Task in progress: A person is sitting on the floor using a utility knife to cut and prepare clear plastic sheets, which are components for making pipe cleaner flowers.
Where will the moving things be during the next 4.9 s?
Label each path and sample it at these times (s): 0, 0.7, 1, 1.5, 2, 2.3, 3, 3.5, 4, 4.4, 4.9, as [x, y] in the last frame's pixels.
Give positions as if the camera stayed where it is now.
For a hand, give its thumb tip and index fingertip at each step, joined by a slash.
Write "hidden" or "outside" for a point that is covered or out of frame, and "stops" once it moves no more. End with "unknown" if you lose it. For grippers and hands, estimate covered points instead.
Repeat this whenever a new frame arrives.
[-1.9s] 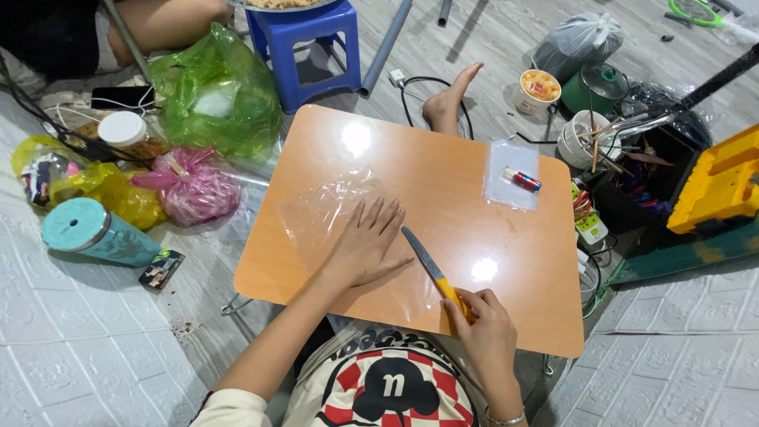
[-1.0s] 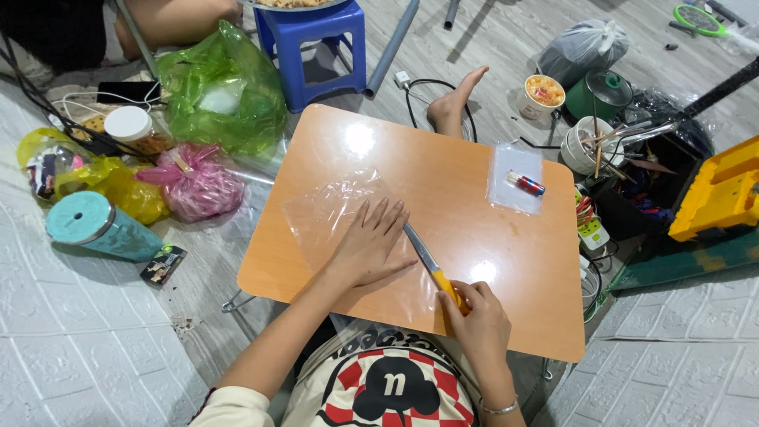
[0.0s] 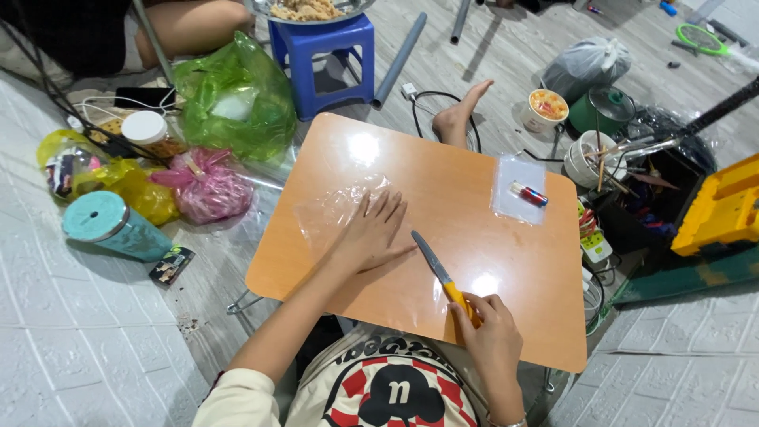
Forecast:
yellow-handled knife: [446, 280] [447, 281] [439, 274] [439, 270] [441, 273] [444, 274] [437, 265] [432, 259] stops
right hand: [452, 306]/[467, 299] [463, 320]/[470, 310] [454, 309]/[462, 300] [454, 304]/[466, 296] [457, 307]/[470, 296] [460, 308]/[473, 297] [451, 297]/[463, 288] [445, 292]/[457, 283] [442, 284]/[453, 276] stops

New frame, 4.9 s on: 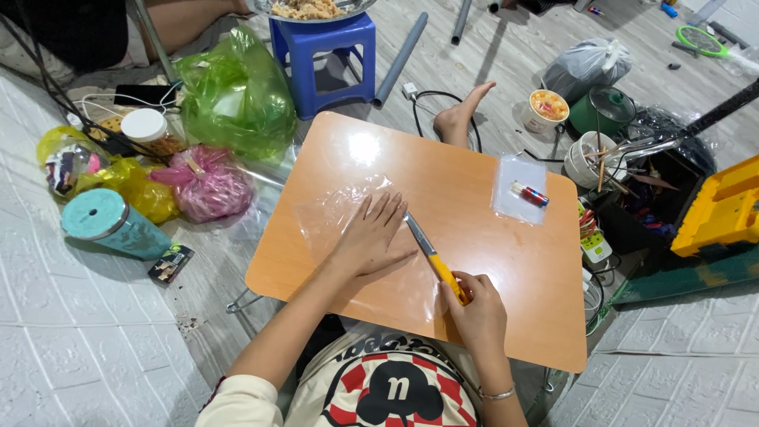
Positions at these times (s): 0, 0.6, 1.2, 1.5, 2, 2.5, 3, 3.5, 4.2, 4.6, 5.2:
yellow-handled knife: [433, 256] [430, 247] [429, 247] [431, 248] [429, 244] [427, 237] [421, 226] [414, 211] [435, 182] [439, 190] [439, 190]
large clear plastic sheet: [370, 255] [370, 256] [371, 256] [373, 256] [373, 258] [373, 257] [372, 257] [372, 256] [375, 258] [381, 259] [385, 261]
left hand: [415, 250]/[402, 202] [415, 253]/[405, 205] [417, 245]/[405, 194] [409, 229]/[397, 187] [410, 233]/[399, 189] [408, 234]/[400, 189] [409, 233]/[400, 188] [408, 233]/[400, 187] [407, 233]/[399, 189] [399, 237]/[403, 190] [409, 238]/[405, 190]
right hand: [444, 286]/[455, 276] [439, 274]/[453, 265] [439, 276]/[452, 267] [441, 276]/[453, 268] [441, 271]/[453, 264] [436, 262]/[448, 255] [431, 250]/[442, 243] [425, 237]/[435, 231] [406, 182]/[420, 177] [390, 172]/[403, 175] [407, 156]/[408, 160]

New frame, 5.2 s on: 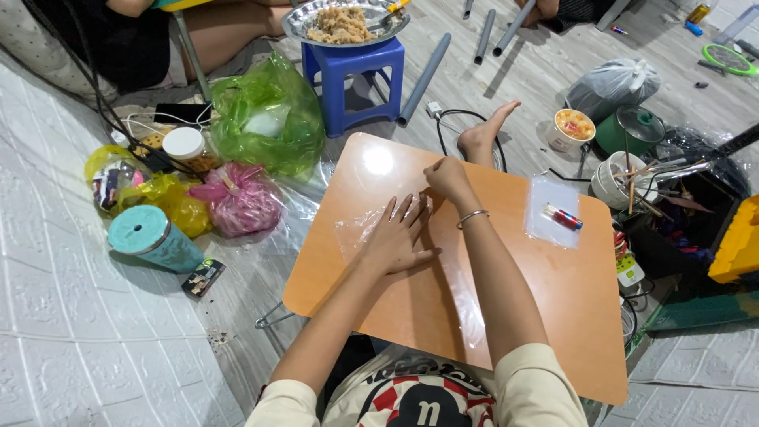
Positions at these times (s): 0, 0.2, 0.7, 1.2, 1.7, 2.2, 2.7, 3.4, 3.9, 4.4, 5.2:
left hand: [434, 256]/[431, 208] [435, 256]/[431, 209] [435, 257]/[429, 209] [439, 256]/[433, 210] [430, 248]/[426, 197] [375, 199]/[374, 186] [382, 204]/[385, 191] [381, 202]/[386, 193] [375, 204]/[377, 191] [366, 196]/[375, 192] [375, 193]/[382, 188]
right hand: [431, 174]/[431, 177] [435, 171]/[436, 177] [407, 187]/[425, 185] [458, 155]/[514, 97] [717, 258]/[719, 262] [588, 295]/[576, 306] [553, 294]/[551, 314] [552, 298]/[547, 318] [547, 297]/[551, 318] [542, 298]/[539, 316] [541, 299]/[540, 319]

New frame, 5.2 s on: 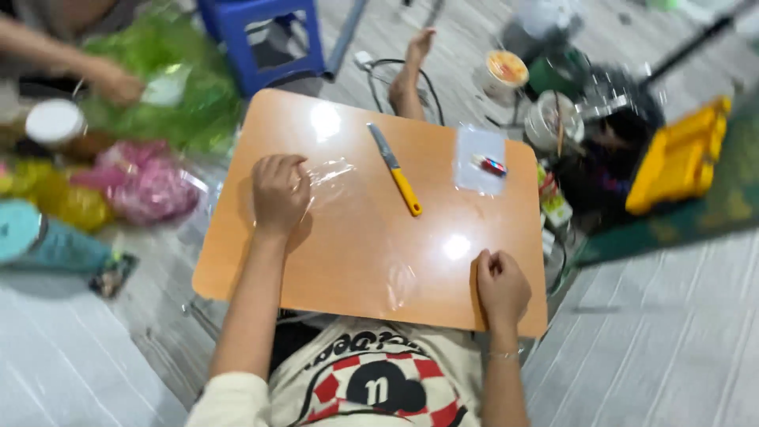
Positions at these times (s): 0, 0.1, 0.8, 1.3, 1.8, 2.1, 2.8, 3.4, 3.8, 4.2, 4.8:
large clear plastic sheet: [345, 235] [345, 235] [355, 245] [374, 253] [380, 258] [380, 265] [386, 242] [386, 236] [401, 241] [388, 266] [382, 252]
left hand: [301, 167]/[307, 161] [296, 169]/[302, 165] [317, 198]/[311, 198] [308, 237]/[314, 228] [315, 223]/[314, 240] [262, 215]/[262, 217] [302, 199]/[294, 159] [366, 190]/[345, 143] [337, 198]/[323, 180] [290, 275]/[273, 291] [289, 242]/[281, 259]
right hand: [486, 254]/[488, 274] [487, 257]/[488, 276] [478, 261]/[480, 261] [451, 288]/[453, 271] [407, 294]/[432, 252] [478, 312]/[503, 273] [486, 296]/[493, 268] [359, 315]/[356, 269] [365, 307]/[370, 266] [354, 317]/[365, 269] [352, 323]/[355, 254]

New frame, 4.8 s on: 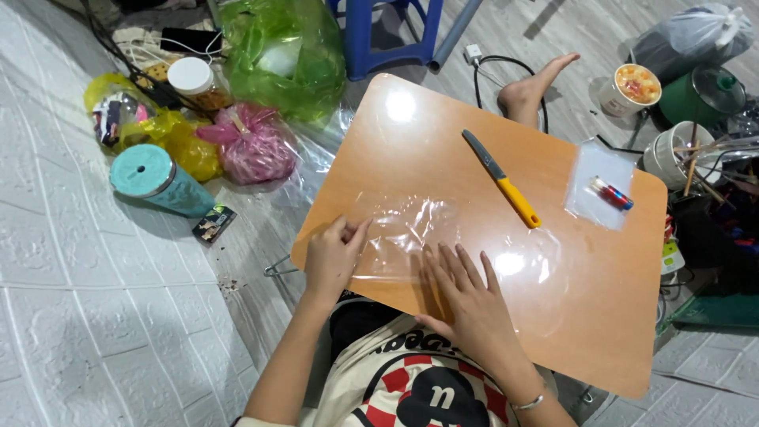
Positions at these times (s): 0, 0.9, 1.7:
left hand: [367, 226]/[355, 241] [408, 321]/[413, 278] [402, 326]/[399, 279]
right hand: [412, 319]/[430, 251] [398, 319]/[409, 265] [400, 317]/[407, 260]

